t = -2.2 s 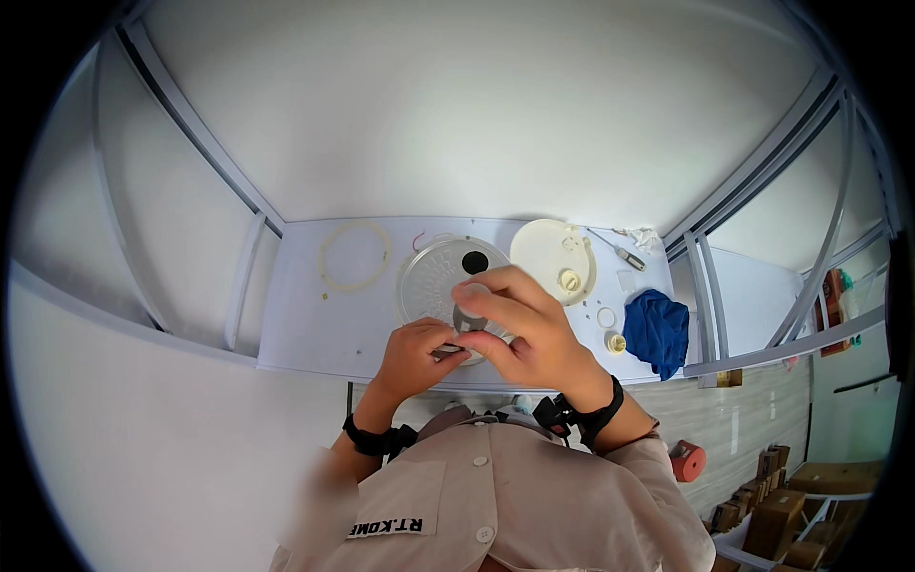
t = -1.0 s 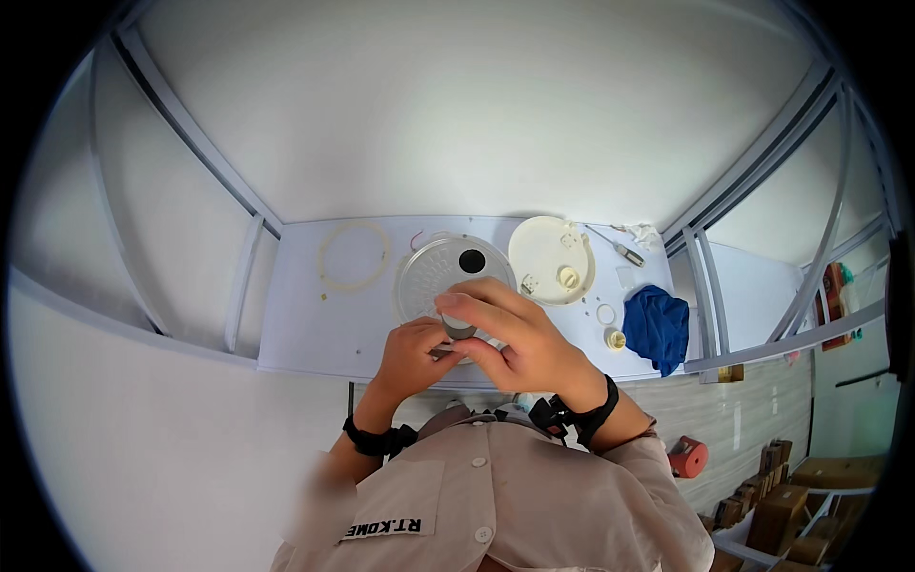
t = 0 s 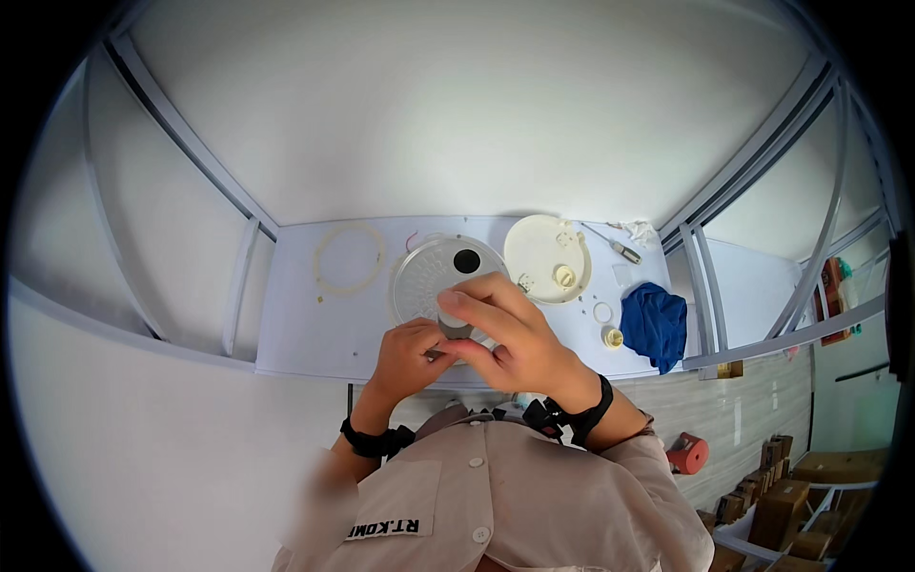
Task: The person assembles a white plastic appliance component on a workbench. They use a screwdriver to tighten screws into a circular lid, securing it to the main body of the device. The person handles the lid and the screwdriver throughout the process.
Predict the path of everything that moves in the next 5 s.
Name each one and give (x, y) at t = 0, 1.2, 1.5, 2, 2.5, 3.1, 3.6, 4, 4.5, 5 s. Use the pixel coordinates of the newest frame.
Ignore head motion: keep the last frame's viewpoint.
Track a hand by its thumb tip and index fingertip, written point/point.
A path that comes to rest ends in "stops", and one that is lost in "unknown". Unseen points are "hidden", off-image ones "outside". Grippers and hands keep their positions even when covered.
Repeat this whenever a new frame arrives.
large gray-handled screwdriver: (453, 323) (455, 327) (456, 324) (508, 315) (614, 306) (711, 288) (713, 276) (707, 268) (704, 262) (715, 259)
left hand: (459, 351)/(448, 342) (459, 348)/(447, 343) (458, 349)/(446, 345) (464, 350)/(457, 340) (509, 328)/(508, 316) (568, 299)/(566, 289) (554, 309)/(549, 299) (552, 307)/(550, 305) (553, 311)/(544, 314) (582, 292)/(579, 289)
right hand: (453, 341)/(433, 301) (446, 348)/(434, 316) (451, 343)/(440, 307) (492, 337)/(526, 257) (594, 325)/(630, 253) (703, 296)/(730, 249) (704, 287)/(721, 243) (697, 280)/(711, 235) (694, 276)/(706, 231) (709, 268)/(726, 226)

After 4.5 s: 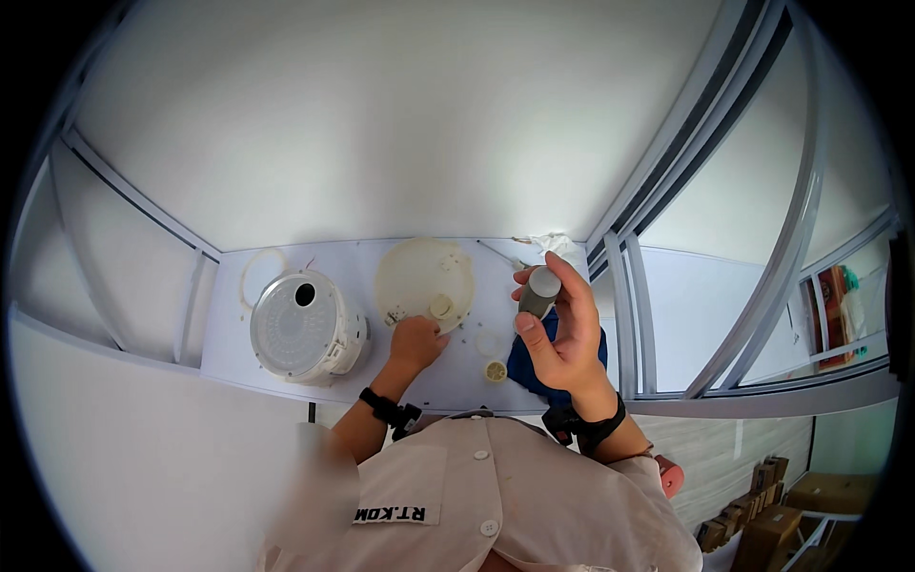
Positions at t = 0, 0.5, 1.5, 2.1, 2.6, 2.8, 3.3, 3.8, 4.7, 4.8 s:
large gray-handled screwdriver: (536, 299) (557, 294) (533, 293) (480, 302) (404, 313) (364, 325) (326, 331) (315, 317) (311, 322) (301, 323)
left hand: (443, 337)/(435, 338) (455, 320)/(452, 316) (476, 345)/(472, 335) (445, 349)/(437, 340) (376, 352)/(368, 345) (358, 354)/(349, 348) (352, 356)/(343, 334) (352, 350)/(340, 326) (346, 359)/(336, 339) (340, 353)/(332, 336)
right hand: (519, 318)/(542, 254) (544, 308)/(584, 244) (521, 307)/(567, 245) (473, 317)/(522, 250) (401, 327)/(472, 250) (364, 340)/(420, 262) (332, 349)/(350, 280) (315, 337)/(324, 273) (312, 335)/(298, 292) (302, 335)/(282, 291)

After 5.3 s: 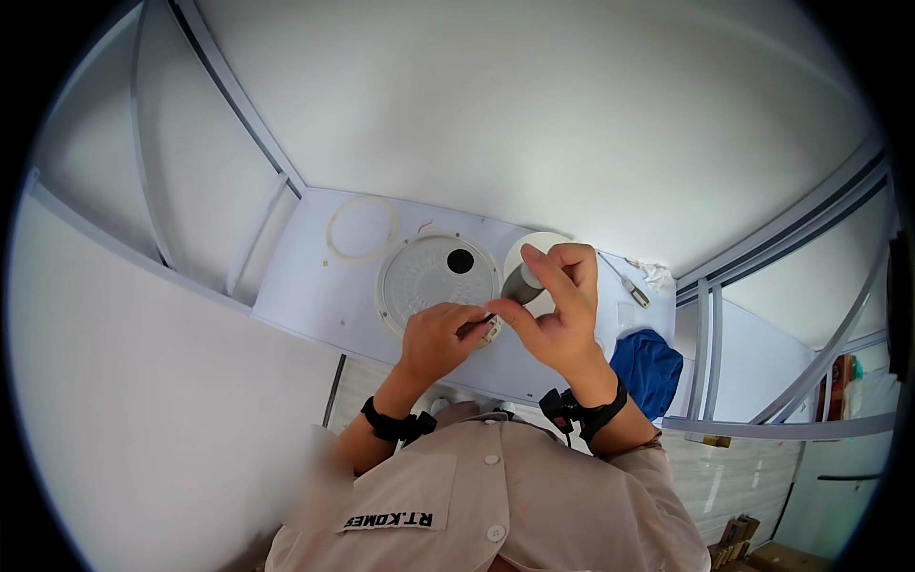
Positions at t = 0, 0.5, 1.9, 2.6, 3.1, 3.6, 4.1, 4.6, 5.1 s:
large gray-handled screwdriver: (519, 287) (511, 282) (516, 286) (519, 286) (511, 284) (508, 278) (505, 291) (512, 284) (495, 289)
right hand: (507, 293)/(528, 239) (497, 295)/(512, 239) (494, 309)/(517, 246) (503, 302)/(531, 249) (494, 299)/(514, 251) (497, 303)/(506, 253) (499, 312)/(498, 261) (484, 298)/(518, 253) (489, 309)/(489, 255)

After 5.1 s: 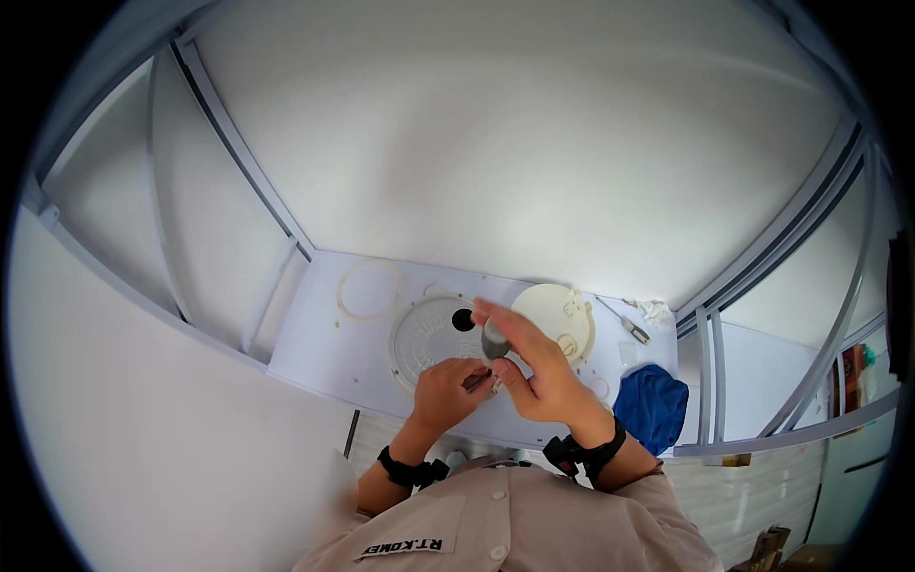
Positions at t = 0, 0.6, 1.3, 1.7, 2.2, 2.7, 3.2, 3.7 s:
large gray-handled screwdriver: (495, 343) (498, 346) (494, 337) (500, 330) (499, 336) (506, 341) (557, 344) (518, 371)
right hand: (491, 361)/(486, 314) (481, 355)/(490, 319) (498, 345)/(480, 315) (486, 340)/(506, 294) (501, 351)/(484, 300) (496, 353)/(506, 305) (542, 344)/(538, 299) (507, 379)/(491, 363)

